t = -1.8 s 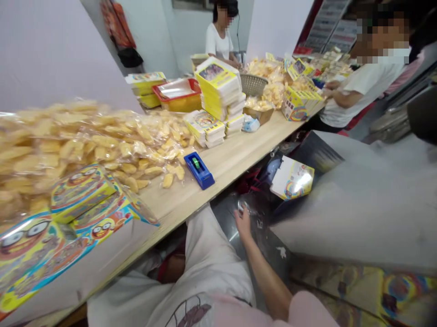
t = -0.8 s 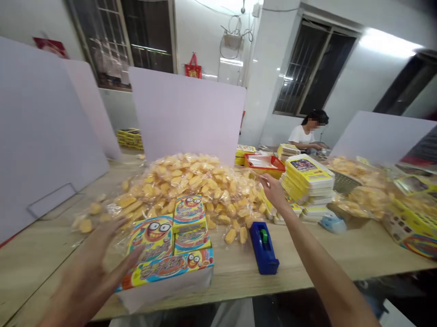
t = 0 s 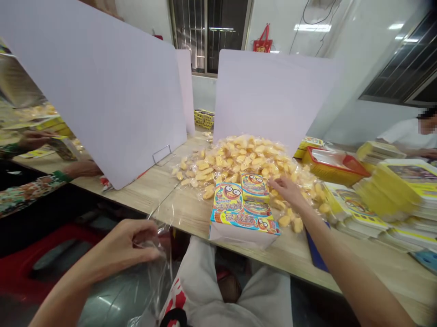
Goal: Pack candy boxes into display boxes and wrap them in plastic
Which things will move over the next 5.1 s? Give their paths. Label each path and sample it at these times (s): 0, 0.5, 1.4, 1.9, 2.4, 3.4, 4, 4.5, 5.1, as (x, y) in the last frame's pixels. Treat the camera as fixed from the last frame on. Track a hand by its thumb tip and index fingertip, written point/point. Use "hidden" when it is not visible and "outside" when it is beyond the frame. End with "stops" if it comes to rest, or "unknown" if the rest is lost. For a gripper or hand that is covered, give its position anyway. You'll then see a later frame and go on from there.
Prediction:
small cartoon candy box: (255, 186) (259, 192) (259, 204) stops
clear plastic wrapping bag: (158, 250) (207, 247) (217, 249) (226, 197) (215, 188) (182, 202) (252, 132) (251, 210) (245, 211)
left hand: (163, 245)/(160, 244) (219, 237)/(211, 201) (227, 231)/(217, 203) (204, 160)/(218, 172) (216, 173)/(226, 186) (202, 218)/(205, 206) (258, 146)/(262, 149) (250, 186)/(240, 191) (244, 187)/(243, 188)
right hand: (267, 181)/(270, 185) (264, 190)/(267, 184) (265, 187)/(259, 191) (274, 239)/(280, 216) (273, 232)/(274, 215) (220, 254)/(223, 253) (306, 214)/(308, 209) (261, 243)/(255, 234) (255, 246)/(250, 238)

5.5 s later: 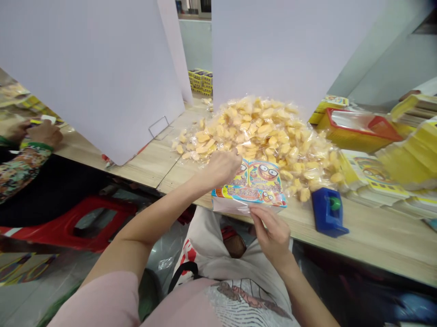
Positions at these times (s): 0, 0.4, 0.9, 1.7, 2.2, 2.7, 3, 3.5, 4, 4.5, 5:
clear plastic wrapping bag: (251, 183) (257, 176) (259, 180) (261, 180) (262, 179) (263, 180) (266, 180) (254, 196) (231, 193) (227, 195) (215, 193)
left hand: (238, 164)/(235, 164) (260, 197)/(256, 197) (259, 201)/(259, 203) (260, 202)/(261, 202) (265, 206)/(265, 208) (264, 207)/(262, 202) (270, 201)/(264, 197) (254, 216)/(254, 226) (225, 231)/(224, 228) (222, 233)/(224, 230) (221, 226)/(227, 224)
right hand: (255, 217)/(250, 212) (262, 194)/(261, 189) (266, 194)/(264, 186) (266, 199)/(265, 204) (267, 202)/(263, 207) (263, 206)/(266, 203) (273, 201)/(268, 205) (256, 237)/(255, 249) (225, 224)/(220, 227) (224, 228)/(217, 231) (226, 230)/(214, 222)

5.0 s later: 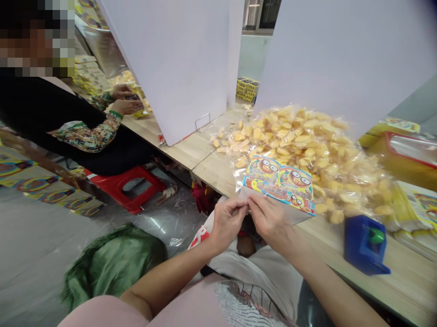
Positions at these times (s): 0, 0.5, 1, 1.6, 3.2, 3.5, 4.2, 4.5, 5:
clear plastic wrapping bag: (249, 177) (232, 179) (224, 177) (217, 183) (226, 188) (225, 188) (226, 178) (249, 142) (278, 183)
left hand: (249, 205)/(255, 205) (243, 207)/(246, 209) (230, 210)/(237, 216) (218, 215)/(222, 216) (196, 205)/(197, 203) (213, 220)/(216, 223) (201, 173)/(201, 169) (230, 101)/(238, 97) (292, 152)/(304, 146)
right hand: (252, 210)/(243, 201) (251, 204)/(245, 204) (238, 211)/(231, 211) (224, 215)/(217, 214) unknown

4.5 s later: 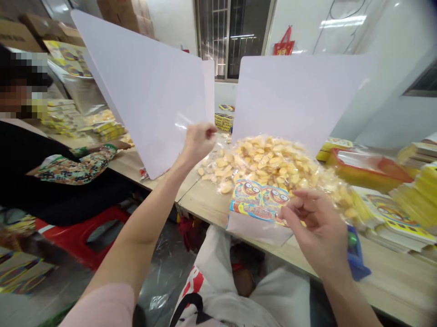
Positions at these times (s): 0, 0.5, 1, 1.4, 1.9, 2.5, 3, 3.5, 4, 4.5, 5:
clear plastic wrapping bag: (232, 173) (263, 204) (258, 204) (260, 209) (260, 208) (262, 210) (260, 212) (261, 211) (265, 201) stops
left hand: (213, 140)/(219, 137) (270, 173)/(278, 167) (247, 164)/(247, 165) (232, 208)/(228, 219) unknown
right hand: (284, 208)/(291, 196) (294, 225)/(297, 231) (291, 237)/(292, 238) (290, 242)/(291, 240) (286, 236)/(289, 240) (286, 237)/(289, 243) (285, 242)/(287, 245) (287, 239)/(289, 242) (296, 215)/(299, 216) stops

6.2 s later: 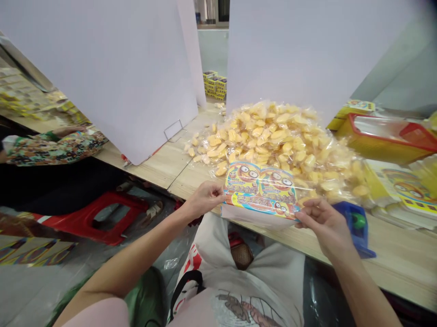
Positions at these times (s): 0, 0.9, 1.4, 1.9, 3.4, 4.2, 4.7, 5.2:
colorful cartoon display box of candy: (260, 195) (259, 196) (259, 213) (257, 201) (257, 202) (254, 197) (260, 206) (264, 201)
small cartoon candy box: (278, 184) (277, 183) (284, 206) (277, 218) hidden hidden hidden hidden
clear plastic wrapping bag: (261, 194) (260, 190) (261, 208) (259, 196) (257, 193) (257, 193) (262, 213) (261, 209)
left hand: (230, 197)/(219, 203) (227, 186)/(223, 178) (235, 224)/(234, 189) (234, 230)/(235, 208) (237, 161)/(234, 163) (244, 162)/(239, 166) (234, 202)/(239, 206) (236, 195)/(237, 198)
right hand: (296, 211)/(305, 206) (305, 203)/(300, 196) (291, 227)/(287, 207) (270, 239)/(271, 221) (285, 173)/(289, 178) (291, 172)/(292, 177) (306, 229)/(303, 228) (303, 215)/(305, 216)

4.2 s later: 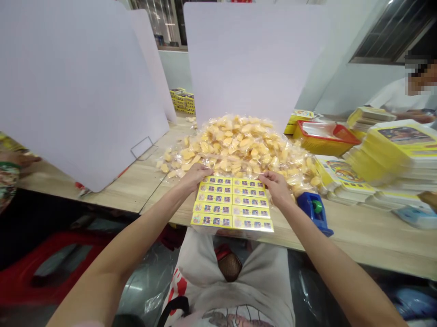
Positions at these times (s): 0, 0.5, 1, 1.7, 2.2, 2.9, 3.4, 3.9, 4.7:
clear plastic wrapping bag: (232, 200) (235, 218) (235, 214) (237, 271) (233, 282) (230, 273) (241, 264) (241, 266) (241, 273)
left hand: (216, 172)/(213, 177) (208, 213)/(214, 215) (210, 205)/(211, 209) (183, 318)/outside outside outside/(202, 320) (203, 325)/outside outside outside
right hand: (258, 176)/(260, 180) (274, 224)/(272, 224) (271, 213)/(273, 213) outside outside outside outside outside outside

